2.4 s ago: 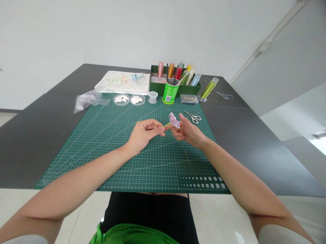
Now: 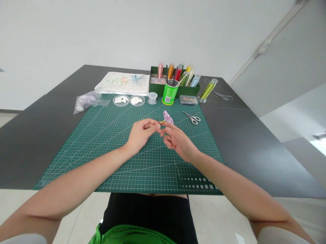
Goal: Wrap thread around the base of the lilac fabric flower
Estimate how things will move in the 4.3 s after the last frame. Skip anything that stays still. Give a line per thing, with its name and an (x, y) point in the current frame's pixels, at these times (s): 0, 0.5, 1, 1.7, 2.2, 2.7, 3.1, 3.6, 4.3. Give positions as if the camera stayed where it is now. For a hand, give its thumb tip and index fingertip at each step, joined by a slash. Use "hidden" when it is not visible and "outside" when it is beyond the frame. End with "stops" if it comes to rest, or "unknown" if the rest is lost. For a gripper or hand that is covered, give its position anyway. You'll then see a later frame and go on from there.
left hand: (162, 126)/(160, 128) (166, 130)/(164, 132) (167, 129)/(167, 133) (169, 131)/(167, 133) (170, 132)/(167, 133) (170, 133)/(168, 133) (168, 129)/(169, 134) (170, 133)/(168, 136) (167, 131)/(165, 134)
right hand: (164, 128)/(159, 124) (165, 127)/(165, 129) (168, 126)/(167, 128) (167, 126)/(168, 129) (167, 127)/(166, 129) (166, 128)/(166, 130) (168, 127)/(167, 129) (167, 128)/(167, 131) (173, 135)/(174, 137)

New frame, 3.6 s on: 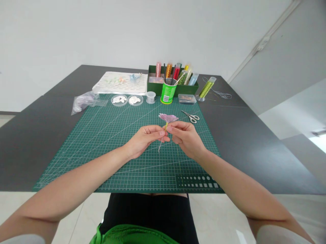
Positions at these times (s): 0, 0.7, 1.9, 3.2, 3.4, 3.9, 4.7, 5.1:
lilac fabric flower with thread-wrapped stem: (168, 119) (168, 120) (174, 123) (182, 143) (183, 141) (171, 118) (167, 116) (168, 117)
left hand: (167, 133)/(166, 135) (165, 131)/(164, 134) (159, 128)/(158, 131) (166, 139)/(166, 142) (165, 139)/(167, 142) (152, 124)/(157, 124) (156, 122)/(158, 124) (158, 124)/(158, 126)
right hand: (165, 127)/(165, 130) (171, 134)/(172, 137) (170, 128)/(169, 130) (176, 118)/(167, 116) (172, 120)/(165, 119) (170, 136)/(163, 139) (176, 113)/(177, 122) (171, 119)/(165, 116)

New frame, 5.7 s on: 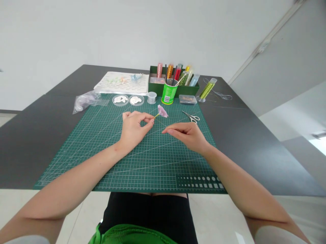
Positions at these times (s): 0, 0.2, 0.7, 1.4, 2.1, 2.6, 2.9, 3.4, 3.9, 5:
lilac fabric flower with thread-wrapped stem: (162, 112) (167, 121) (180, 144) (171, 118) (169, 124) (180, 142) (180, 133) (168, 117) (165, 114) (170, 121)
left hand: (153, 119)/(154, 120) (156, 123)/(157, 126) (165, 139)/(167, 142) (154, 123)/(157, 122) (157, 126)/(159, 127) (164, 137)/(167, 140) (160, 133)/(166, 133) (155, 121)/(159, 119) (158, 121)/(159, 123) (162, 129)/(166, 130)
right hand: (166, 131)/(161, 134) (174, 127)/(166, 130) (176, 118)/(169, 118) (167, 132)/(162, 133) (176, 133)/(170, 134) (178, 116)/(172, 114) (169, 124)/(166, 125) (169, 141)/(164, 140) (171, 121)/(167, 126) (160, 129)/(159, 128)

